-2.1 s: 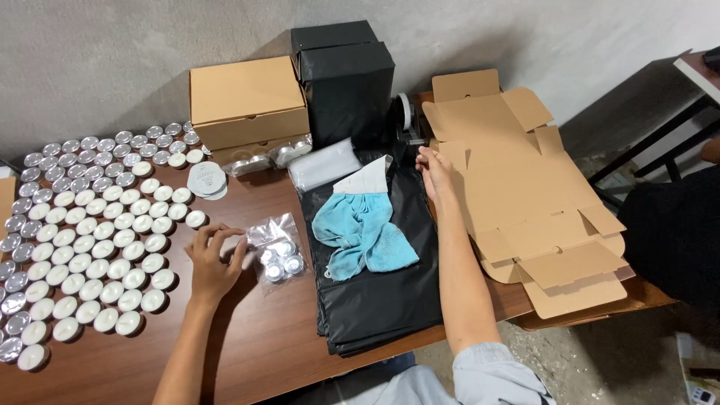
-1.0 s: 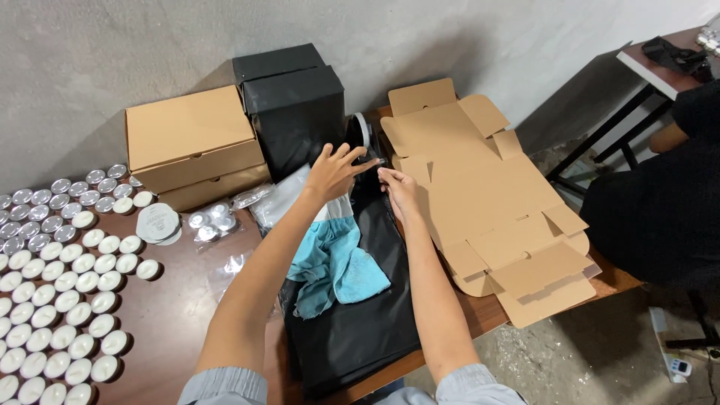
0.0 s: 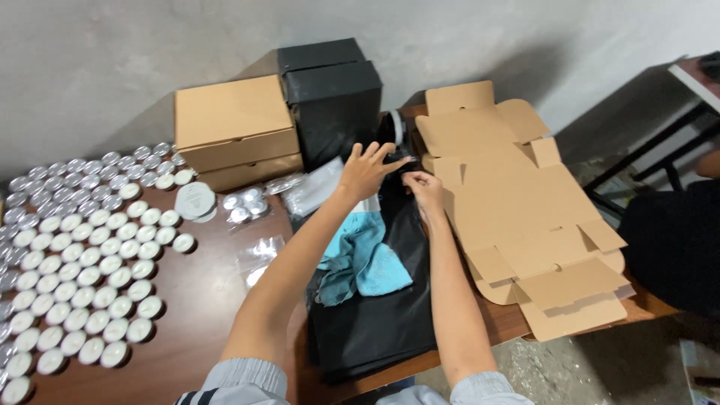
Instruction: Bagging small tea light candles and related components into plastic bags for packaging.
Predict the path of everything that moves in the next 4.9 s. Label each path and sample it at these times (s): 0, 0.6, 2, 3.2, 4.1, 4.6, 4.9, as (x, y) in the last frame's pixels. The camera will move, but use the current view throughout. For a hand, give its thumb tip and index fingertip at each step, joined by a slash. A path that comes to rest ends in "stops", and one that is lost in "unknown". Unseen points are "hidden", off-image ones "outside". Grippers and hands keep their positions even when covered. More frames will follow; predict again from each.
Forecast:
clear bag of tea lights: (283, 183) (283, 183) (283, 183) (283, 183) (267, 186) stops
left hand: (382, 174)/(404, 160) (240, 230)/(239, 208) (219, 190)/(203, 183) (273, 216)/(262, 195) (244, 175)/(246, 177) (251, 181)/(249, 184) (251, 179)/(248, 183)

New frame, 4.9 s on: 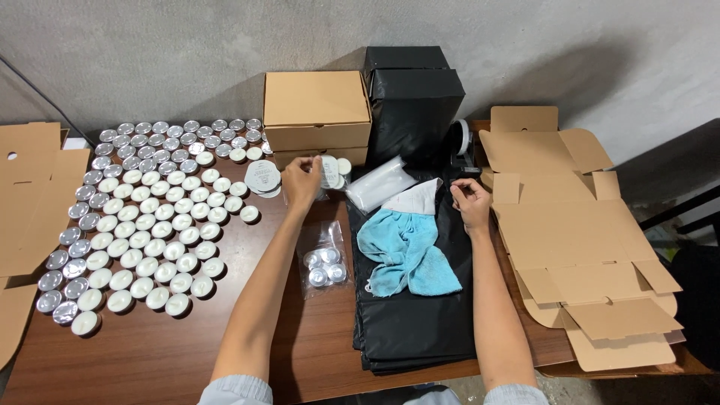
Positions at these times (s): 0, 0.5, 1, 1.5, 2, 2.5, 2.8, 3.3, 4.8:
clear bag of tea lights: (333, 172) (347, 178) (335, 184) stops
strip of clear tape: (454, 183) (455, 183) (453, 184) (453, 184) (453, 184) (450, 181) (378, 203) (334, 231) (333, 233)
left hand: (318, 160)/(313, 163) (340, 170)/(333, 165) (321, 203)/(315, 172) (328, 201)/(323, 185) (329, 202)/(319, 182) (306, 214)/(305, 203) (301, 240)/(293, 229) (300, 233)/(294, 227) (301, 245)/(298, 222)
right hand: (452, 186)/(452, 183) (452, 186)/(452, 183) (451, 186)/(451, 183) (452, 187)/(452, 183) (452, 187)/(452, 183) (450, 181)/(450, 180) (377, 213)/(385, 188) (336, 239)/(353, 204) (337, 240)/(354, 197)

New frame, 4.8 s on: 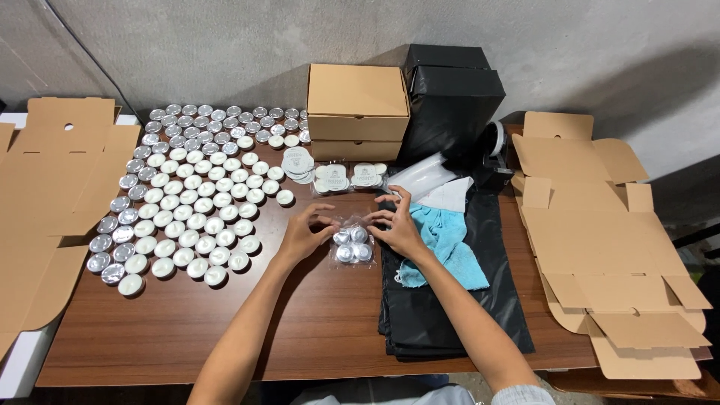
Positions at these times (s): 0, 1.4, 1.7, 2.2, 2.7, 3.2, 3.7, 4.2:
left hand: (337, 229)/(335, 207) (334, 241)/(339, 237) (343, 251)/(342, 245) (347, 254)/(347, 242) (346, 254)/(344, 244) (347, 255)/(347, 245) stops
right hand: (370, 228)/(389, 188) (360, 262)/(363, 228) (368, 253)/(373, 217) (367, 237)/(364, 232) (363, 241)/(368, 229) (366, 246)/(373, 237) (368, 239)/(370, 235) (371, 256)/(365, 246)

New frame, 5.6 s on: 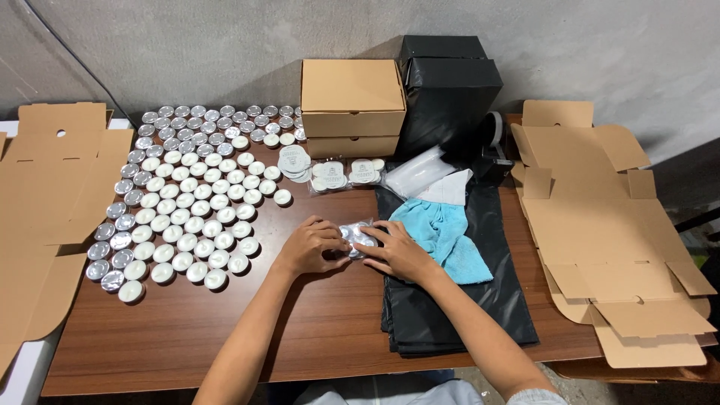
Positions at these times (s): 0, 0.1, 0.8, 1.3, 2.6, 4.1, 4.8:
clear bag of tea lights: (357, 239) (357, 238) (356, 246) (359, 257) (356, 220) stops
clear bag of tea lights: (366, 171) (366, 171) (366, 171) (366, 171) (366, 171) (373, 153) (372, 151)
left hand: (348, 257)/(346, 251) (347, 257)/(345, 251) (348, 236)/(342, 219) (348, 248)/(345, 240) (342, 236)/(345, 226) (330, 215)/(332, 197) (335, 217)/(329, 194)
right hand: (363, 261)/(353, 247) (368, 264)/(357, 255) (367, 242)/(363, 223) (370, 253)/(367, 236) (380, 197)/(376, 187) (385, 148)/(398, 134) (381, 158)/(384, 154)

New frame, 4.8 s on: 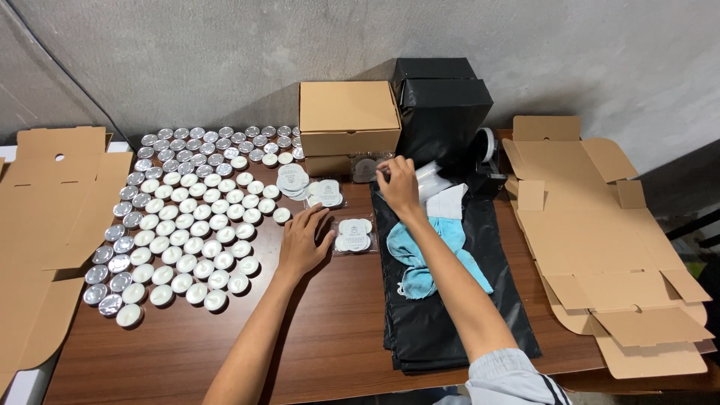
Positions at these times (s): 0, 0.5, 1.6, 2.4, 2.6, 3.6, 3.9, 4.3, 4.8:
clear bag of tea lights: (353, 235) (353, 235) (353, 235) (353, 235) (352, 237) (333, 258) (339, 234) (328, 215) (344, 210)
clear bag of tea lights: (324, 195) (330, 195) (336, 175) stops
white tea light candle: (281, 215) (281, 215) (281, 215) (281, 215) (281, 215) (296, 229) (296, 236) (300, 249) (302, 252)
left hand: (333, 232)/(327, 210) (333, 231)/(329, 212) (338, 206)/(325, 181) (336, 204)/(330, 190) (339, 204)/(337, 203) (299, 235)/(291, 223) (301, 243)/(292, 225) (308, 258)/(298, 239) (312, 261)/(301, 243)
right hand: (378, 173)/(381, 170) (337, 200)/(345, 190) (353, 188)/(349, 177) (358, 208)/(359, 203) (362, 235)/(362, 227) (357, 272)/(347, 255) (359, 253)/(353, 236) (349, 228)/(341, 214) (363, 221)/(359, 207)

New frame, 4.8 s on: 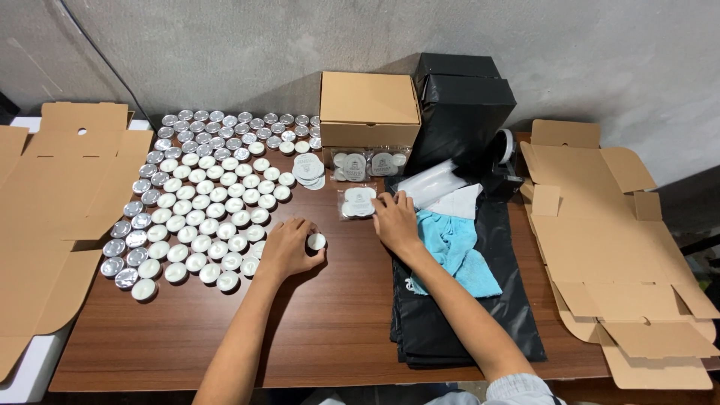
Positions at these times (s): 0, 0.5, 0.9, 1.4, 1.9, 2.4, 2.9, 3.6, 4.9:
white tea light candle: (316, 241) (323, 248) (350, 273) (364, 260) (398, 242) (426, 233) stops
left hand: (324, 251)/(314, 232) (330, 259)/(320, 241) (357, 285)/(348, 262) (365, 273)/(362, 251) (396, 253)/(394, 225) (414, 231)/(419, 206) (405, 242)/(425, 216) (405, 244)/(413, 226) (406, 246)/(413, 227)
right hand: (376, 215)/(373, 201) (416, 208)/(411, 197) (449, 185)/(456, 179) (392, 273)/(384, 250) (399, 255)/(397, 233) (420, 241)/(427, 226) (424, 242)/(432, 228) (423, 248)/(431, 232) (425, 247)/(426, 229)

